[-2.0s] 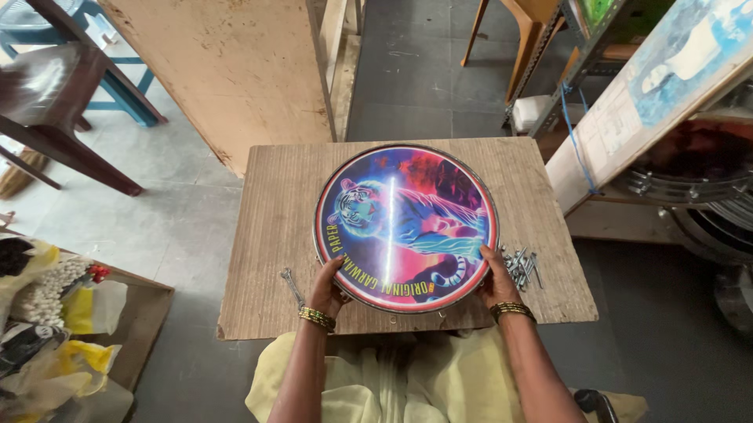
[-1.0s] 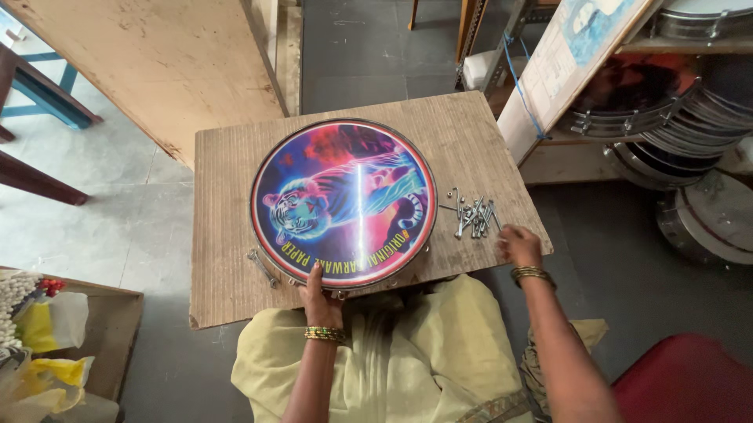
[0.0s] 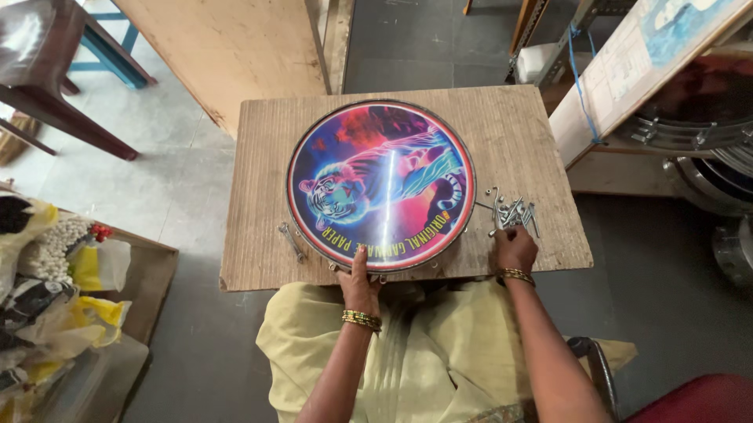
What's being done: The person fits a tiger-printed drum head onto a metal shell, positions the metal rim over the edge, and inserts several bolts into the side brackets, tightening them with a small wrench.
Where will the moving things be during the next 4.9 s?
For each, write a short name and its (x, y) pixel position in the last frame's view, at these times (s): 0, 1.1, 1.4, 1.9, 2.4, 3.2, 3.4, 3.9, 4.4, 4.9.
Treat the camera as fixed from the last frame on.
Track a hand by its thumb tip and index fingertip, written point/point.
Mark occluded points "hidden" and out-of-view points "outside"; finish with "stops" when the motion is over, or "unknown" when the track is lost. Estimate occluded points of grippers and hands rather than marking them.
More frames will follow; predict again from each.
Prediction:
tiger-printed drum with metal rim: (380, 187) (385, 182) (385, 179) (387, 177) (375, 181) (383, 173) stops
steel hook bolt: (495, 233) (385, 281) (392, 271) (393, 264) hidden hidden hidden hidden hidden hidden
small steel nut: (487, 192) (487, 192) (487, 192) (487, 192) (487, 192) (487, 192) (487, 192) (487, 192) (450, 230) (410, 271)
left hand: (363, 248)/(354, 250) (383, 277)/(393, 276) (388, 270)/(394, 273) (385, 272)/(392, 270) (389, 275)/(384, 262) (393, 267)/(391, 254) (404, 264)/(402, 253) (410, 261)/(409, 247) (414, 257)/(412, 244) (415, 257)/(409, 249)
right hand: (498, 231)/(505, 234) (400, 285)/(395, 272) (391, 279)/(383, 263) (387, 274)/(382, 253) (478, 256)/(480, 243) (545, 253)/(544, 248) (527, 245)/(526, 242) (503, 195)/(502, 192) (482, 194)/(483, 192) (421, 272)/(415, 269)

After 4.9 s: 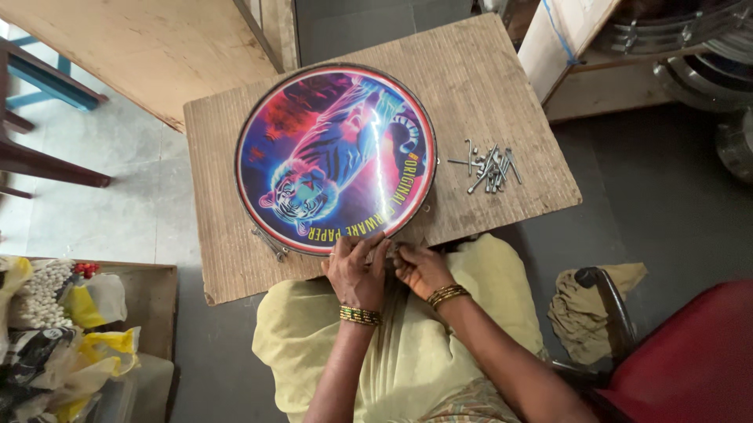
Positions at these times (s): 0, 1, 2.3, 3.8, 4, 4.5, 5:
right hand: (406, 248)/(400, 246) (401, 250)/(391, 251) (406, 242)/(391, 237) (395, 238)/(382, 239) (407, 240)/(392, 237) stops

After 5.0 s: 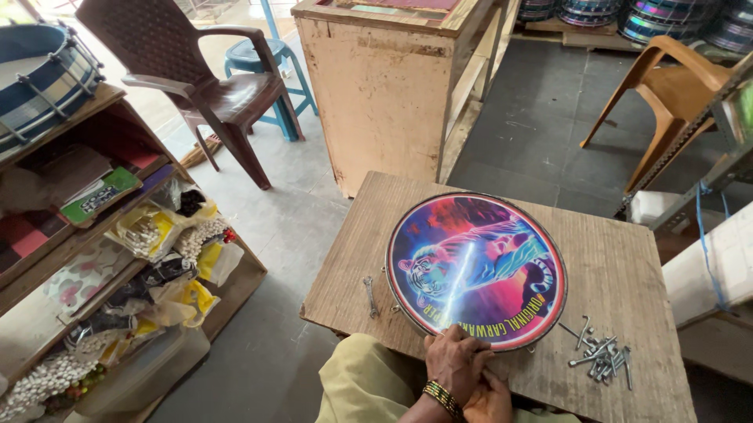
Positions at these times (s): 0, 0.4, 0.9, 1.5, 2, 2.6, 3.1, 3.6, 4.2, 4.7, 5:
right hand: (488, 365)/(476, 350) (485, 355)/(474, 345) (487, 368)/(477, 351) (486, 366)/(473, 350) (485, 360)/(472, 346) (487, 365)/(477, 347) (486, 360)/(474, 346) (482, 349)/(469, 335) (486, 354)/(473, 340) stops

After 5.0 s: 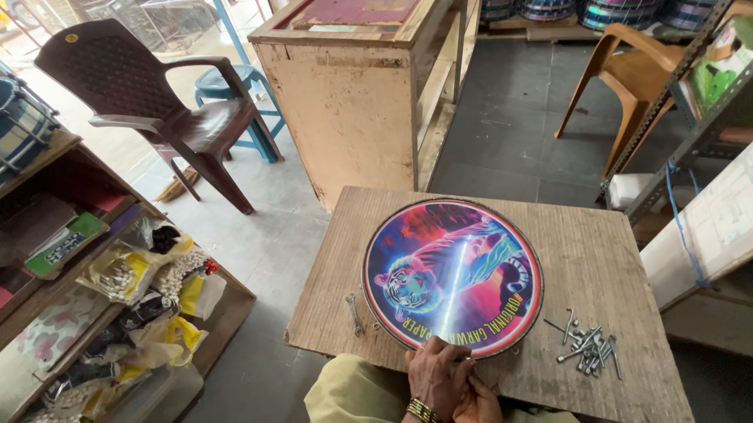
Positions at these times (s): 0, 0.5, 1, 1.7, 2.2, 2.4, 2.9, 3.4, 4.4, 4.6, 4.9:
steel hook bolt: hidden hidden hidden hidden hidden hidden hidden hidden (520, 391) (488, 384) (475, 378)
left hand: (471, 365)/(467, 355) (470, 363)/(462, 358) (471, 363)/(461, 359) (388, 339)/(387, 333) (521, 354)/(498, 309) (522, 358)/(506, 309) (489, 374)/(494, 320) (485, 375)/(493, 321) (430, 367)/(440, 351) (432, 367)/(445, 355) (436, 368)/(448, 355)
right hand: (473, 360)/(461, 348) (473, 361)/(464, 353) (471, 362)/(462, 356) (502, 398)/(494, 400) (530, 401)/(525, 399) (575, 402)/(569, 399) (639, 378)/(633, 378) (609, 351)/(613, 350) (521, 394)/(516, 385) (489, 388)/(487, 379) (475, 386)/(476, 376)

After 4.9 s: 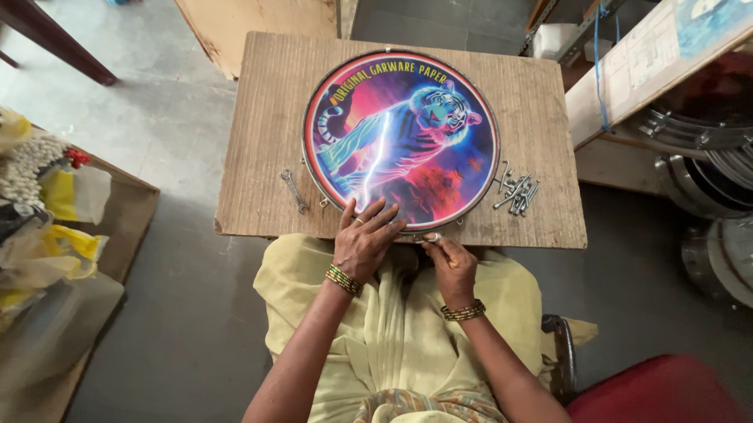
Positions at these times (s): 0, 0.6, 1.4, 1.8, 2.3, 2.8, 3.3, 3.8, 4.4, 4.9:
tiger-printed drum with metal rim: (400, 141) (400, 145) (406, 136) (408, 134) stops
left hand: (393, 234)/(404, 221) (411, 242)/(413, 224) (429, 231)/(430, 222) (433, 229)/(434, 219) (436, 227)/(435, 217) stops
right hand: (428, 244)/(429, 236) (428, 242)/(426, 239) (486, 234)/(487, 231) (520, 207)/(521, 201) (507, 188)/(507, 188) (510, 195)/(512, 186) (509, 193)/(509, 189) (509, 196)/(506, 193) (467, 226)/(467, 222) (424, 239)/(420, 234)

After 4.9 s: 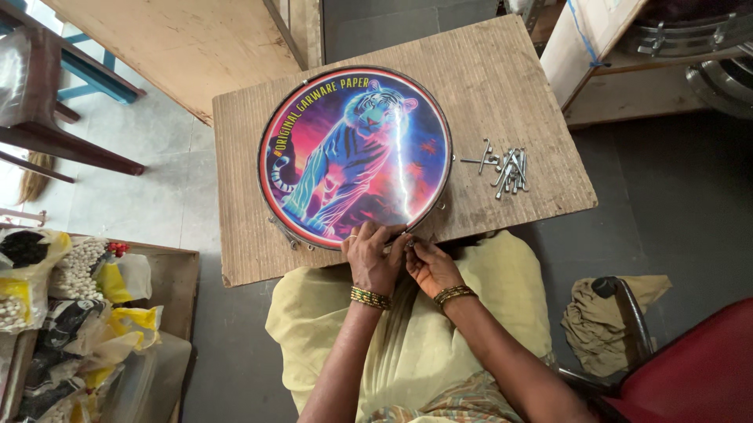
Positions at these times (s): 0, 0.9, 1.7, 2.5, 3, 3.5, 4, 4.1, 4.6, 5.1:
right hand: (419, 244)/(414, 240) (418, 234)/(414, 245) (424, 232)/(419, 234) stops

